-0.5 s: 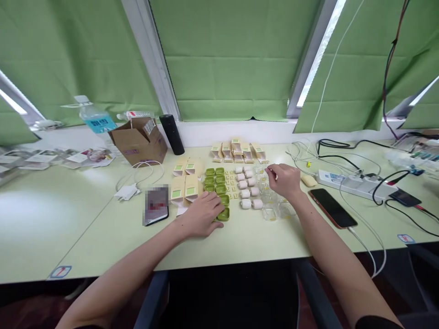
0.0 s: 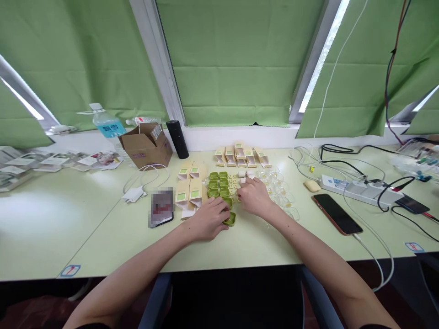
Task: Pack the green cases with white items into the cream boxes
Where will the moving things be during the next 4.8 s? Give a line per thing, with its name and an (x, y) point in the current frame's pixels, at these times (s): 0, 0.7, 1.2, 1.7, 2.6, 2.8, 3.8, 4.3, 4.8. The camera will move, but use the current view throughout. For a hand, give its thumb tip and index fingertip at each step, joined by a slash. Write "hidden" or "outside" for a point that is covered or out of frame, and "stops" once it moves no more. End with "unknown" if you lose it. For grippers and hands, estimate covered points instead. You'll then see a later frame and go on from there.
green case: (230, 218) (222, 163) (224, 173) (224, 174) (225, 176) (228, 177) (237, 183) stops
small cream ring clip: hidden hidden hidden (249, 177) (252, 174) (243, 180) (240, 184) hidden hidden
left hand: (228, 226)/(226, 222) (231, 171)/(219, 159) (229, 178)/(221, 168) (226, 177)/(220, 168) (221, 173)/(225, 169) (224, 175)/(228, 171) (234, 184)/(237, 175) (237, 187)/(238, 176) (239, 188)/(240, 178)
right hand: (243, 197)/(243, 200) (241, 199)/(243, 198) (242, 198)/(240, 199) (253, 178)/(247, 179) (253, 174)/(254, 172) (247, 180)/(244, 179) (242, 184)/(238, 183) (242, 184)/(238, 185) (241, 184)/(237, 188)

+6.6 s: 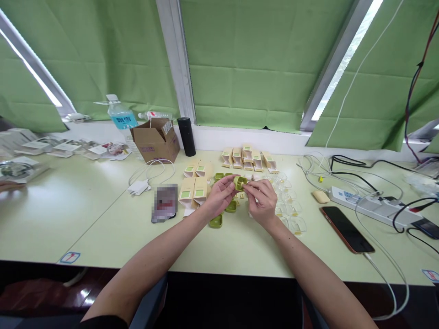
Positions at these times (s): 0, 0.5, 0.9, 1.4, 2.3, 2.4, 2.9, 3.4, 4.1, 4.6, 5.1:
left hand: (236, 185)/(238, 177) (236, 185)/(239, 177) (236, 185)/(239, 178) (236, 186)/(238, 178) (240, 187)/(238, 182) (238, 185)/(238, 186) (238, 184)/(235, 186) (241, 188)/(237, 178) (234, 182)/(238, 183) (234, 184)/(238, 180) (234, 184)/(236, 182)

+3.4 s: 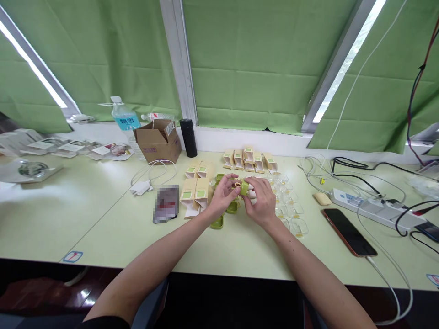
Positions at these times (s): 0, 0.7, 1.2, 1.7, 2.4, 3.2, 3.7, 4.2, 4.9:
green case: (244, 188) (240, 187) (240, 187) (240, 186) (241, 186) (234, 179) stops
small cream ring clip: (237, 184) hidden hidden hidden hidden (234, 179) (234, 180) (233, 180) (229, 179)
white roll: hidden hidden hidden hidden hidden (255, 214) (253, 213) (251, 208) (244, 181)
left hand: (242, 189)/(239, 179) (235, 183)/(239, 184) (236, 185)/(240, 181) (236, 186)/(237, 184) (236, 186)/(238, 185) (230, 179)/(232, 178) stops
right hand: (244, 193)/(244, 181) (244, 193)/(239, 188) (244, 193)/(239, 187) (246, 193)/(238, 188) (245, 194)/(238, 190) (258, 184)/(255, 183) (257, 218)/(256, 210) (253, 212)/(252, 206) (242, 182)/(243, 181)

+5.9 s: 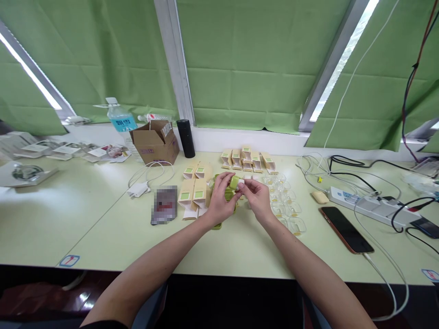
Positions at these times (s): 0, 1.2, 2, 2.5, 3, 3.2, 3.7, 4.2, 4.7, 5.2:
green case: (234, 183) (234, 184) (233, 187) (232, 184) (232, 185) (233, 185) (230, 178) (230, 178) (231, 179) (227, 174)
white roll: (241, 185) (240, 186) (237, 187) (235, 186) (235, 187) (235, 186) (232, 179) (232, 180) (233, 181) (230, 176)
clear plastic cover: hidden hidden hidden hidden hidden hidden (276, 227) (279, 225) (280, 209) (243, 187)
left hand: (240, 191)/(237, 174) (234, 191)/(235, 174) (236, 182)/(241, 182) (243, 187)/(241, 181) (241, 186)/(240, 185) (241, 187)/(241, 181) (228, 178)/(231, 176) (227, 178)/(230, 174) (228, 179)/(231, 176) (226, 176)/(225, 169)
right hand: (238, 183)/(238, 184) (239, 186)/(234, 187) (238, 192)/(234, 181) (239, 193)/(235, 180) (239, 192)/(235, 180) (240, 191)/(235, 180) (257, 190)/(254, 189) (288, 229)/(283, 224) (287, 214)/(286, 217) (246, 187)/(247, 179)

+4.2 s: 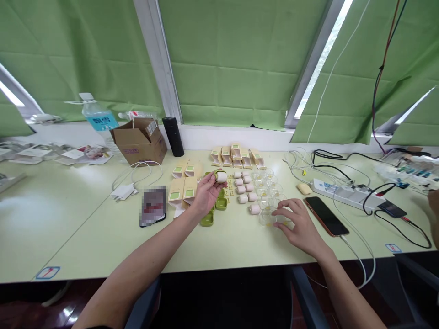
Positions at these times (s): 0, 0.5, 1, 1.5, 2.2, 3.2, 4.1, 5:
green case: (219, 175) (220, 176) (216, 171) (219, 175) (227, 181) (232, 180) (237, 193) (235, 208)
small cream ring clip: hidden hidden hidden hidden (223, 176) (232, 176) (237, 191) (235, 205)
white roll: (222, 177) (223, 178) (220, 173) (224, 178) (231, 186) hidden hidden hidden
clear plastic cover: (268, 218) (268, 202) (232, 183) (230, 185) (233, 187) (233, 186) (237, 199) (235, 213)
left hand: (217, 175)/(220, 171) (218, 176)/(221, 173) (215, 173)/(215, 166) (222, 178)/(219, 167) (229, 186)/(227, 172) (231, 186)/(230, 176) (231, 197)/(234, 190) (221, 183)/(224, 184)
right hand: (276, 220)/(272, 216) (274, 206)/(273, 209) (235, 183)/(236, 176) (235, 184)/(237, 177) (236, 184)/(237, 176) (235, 182)/(236, 175) (239, 202)/(233, 191) (246, 193)/(241, 182)

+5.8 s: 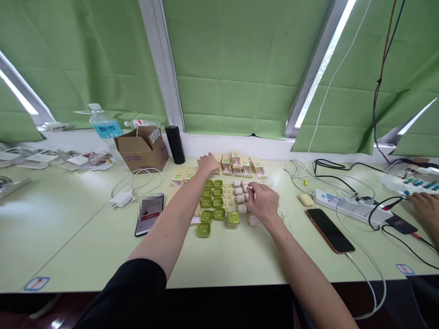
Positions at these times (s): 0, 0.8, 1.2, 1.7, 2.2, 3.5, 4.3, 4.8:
cream box: (217, 163) (215, 158) (228, 165) (233, 174) (227, 187) (227, 186) (223, 185) (224, 185)
left hand: (220, 165)/(212, 157) (215, 164)/(210, 154) (217, 180)/(219, 166) (216, 197)/(221, 182) (219, 203)/(224, 192) (224, 208)/(223, 186) (220, 200)/(218, 191) (220, 200)/(218, 190)
right hand: (251, 189)/(248, 189) (248, 190)/(245, 186) (231, 195)/(230, 175) (236, 197)/(233, 181) (234, 203)/(229, 189) (232, 198)/(231, 187) (227, 207)/(225, 190) (228, 204)/(226, 190)

